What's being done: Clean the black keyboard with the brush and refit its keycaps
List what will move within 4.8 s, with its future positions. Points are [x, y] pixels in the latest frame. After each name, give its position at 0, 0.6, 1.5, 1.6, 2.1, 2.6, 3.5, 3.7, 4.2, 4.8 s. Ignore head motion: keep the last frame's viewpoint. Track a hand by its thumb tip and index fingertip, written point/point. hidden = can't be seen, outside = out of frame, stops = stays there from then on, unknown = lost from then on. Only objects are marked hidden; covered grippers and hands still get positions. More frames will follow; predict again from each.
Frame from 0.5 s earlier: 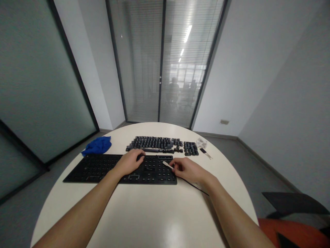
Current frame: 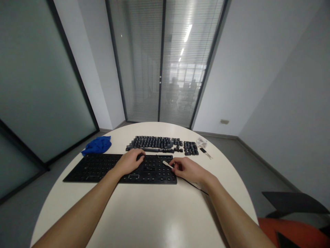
white cleaning brush: [170, 167] [170, 166] [170, 168] [170, 168] [169, 173] [173, 167] [170, 162] [169, 163] stops
right hand: [175, 171]/[169, 169] [175, 171]/[169, 169] [175, 171]/[168, 171] [175, 171]/[168, 171] [174, 177]/[170, 176] [180, 171]/[177, 172] [174, 165]/[169, 164] [173, 167]/[169, 167] stops

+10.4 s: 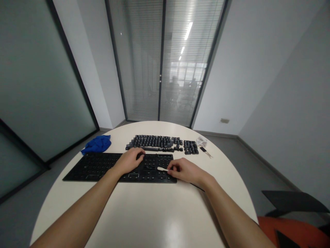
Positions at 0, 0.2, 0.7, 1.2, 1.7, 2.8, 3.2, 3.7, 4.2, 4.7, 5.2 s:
right hand: [169, 173]/[169, 173] [169, 173]/[168, 174] [170, 173]/[169, 173] [169, 173]/[168, 173] [169, 173]/[168, 173] [170, 175]/[168, 174] [169, 174]/[166, 171] [169, 171]/[166, 168] stops

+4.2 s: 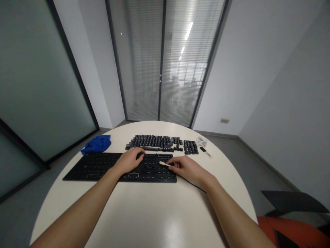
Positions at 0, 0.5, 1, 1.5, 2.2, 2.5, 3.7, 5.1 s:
white cleaning brush: [167, 165] [167, 165] [166, 167] [166, 166] [169, 164] [169, 165] [167, 172] [177, 161]
right hand: [170, 167]/[167, 166] [170, 168]/[167, 166] [169, 169]/[166, 168] [168, 170]/[165, 168] [168, 168]/[165, 168] [166, 167]/[166, 170] [169, 175]/[168, 175] [176, 163]/[178, 167]

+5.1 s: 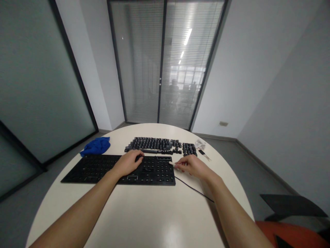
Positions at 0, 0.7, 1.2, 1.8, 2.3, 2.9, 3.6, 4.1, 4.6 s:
white cleaning brush: [176, 164] [175, 173] [177, 178] [181, 186] [173, 176] [175, 172] [203, 154] [202, 153] [205, 162]
right hand: [175, 165]/[176, 170] [179, 174]/[178, 177] [179, 179]/[180, 182] [181, 188]/[183, 190] [177, 179]/[175, 179] [177, 172]/[178, 175] [202, 155]/[202, 154] [202, 155]/[202, 153] [161, 170]/[161, 155]

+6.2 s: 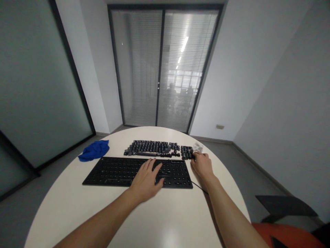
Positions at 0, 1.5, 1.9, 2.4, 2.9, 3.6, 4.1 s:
black keyboard: [139, 172] [131, 171] stops
black keycap: [194, 157] [179, 172] [179, 175] [179, 178] stops
left hand: [163, 179]/[162, 164] [155, 172]/[156, 161] stops
right hand: [194, 159]/[192, 156] [181, 177]/[176, 173] [181, 178]/[177, 175] [180, 182]/[176, 176] [180, 186]/[176, 175] stops

